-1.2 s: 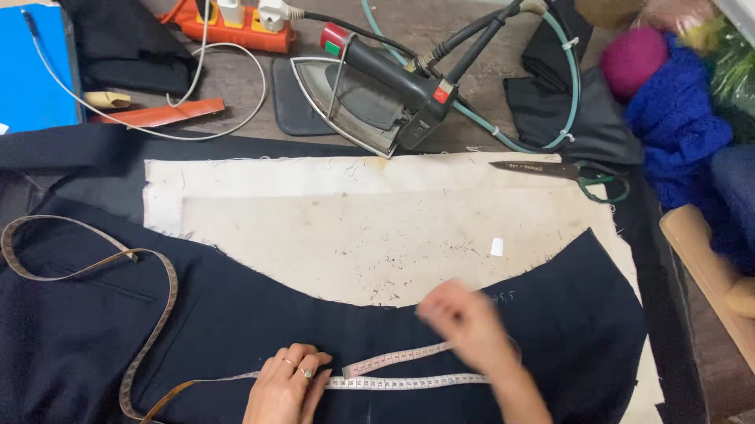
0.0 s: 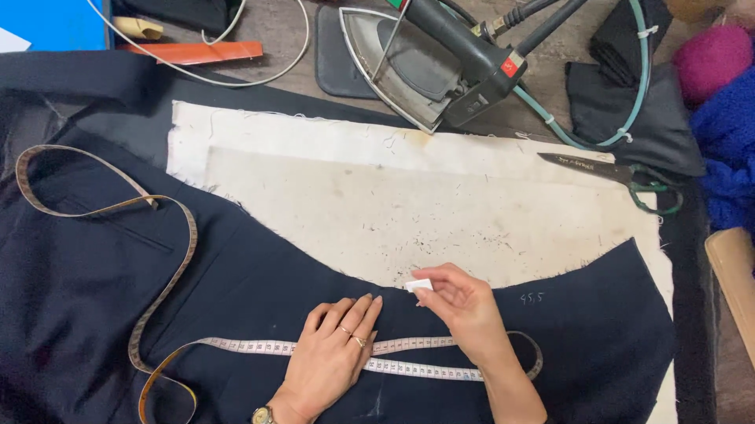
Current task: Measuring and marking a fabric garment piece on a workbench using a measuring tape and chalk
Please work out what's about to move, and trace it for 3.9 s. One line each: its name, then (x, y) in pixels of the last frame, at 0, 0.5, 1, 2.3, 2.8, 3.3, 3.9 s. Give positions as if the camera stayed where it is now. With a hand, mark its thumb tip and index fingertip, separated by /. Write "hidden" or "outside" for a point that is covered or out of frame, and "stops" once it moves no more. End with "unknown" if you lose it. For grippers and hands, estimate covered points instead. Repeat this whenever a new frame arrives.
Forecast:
white tailor's chalk: (419, 285) (389, 292) (380, 291) (381, 293) (380, 295) (382, 292) (374, 294)
right hand: (414, 291)/(409, 277) (392, 297)/(384, 285) (385, 294)/(383, 290) (388, 295)/(385, 296) (389, 295)/(399, 308) (389, 295)/(387, 298) (384, 295)/(390, 306)

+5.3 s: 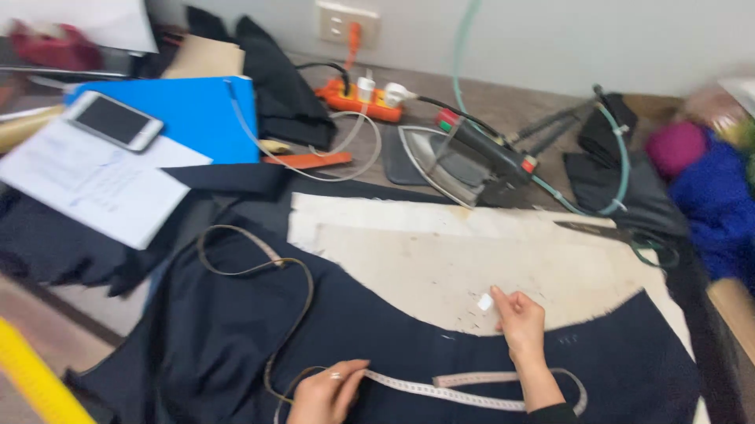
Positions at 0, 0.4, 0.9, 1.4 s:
left hand: (360, 375)/(366, 363) outside/(201, 422) (93, 423)/outside outside
right hand: (495, 289)/(508, 313) (413, 284)/(431, 304) (255, 295)/(274, 297) (42, 298)/(67, 326)

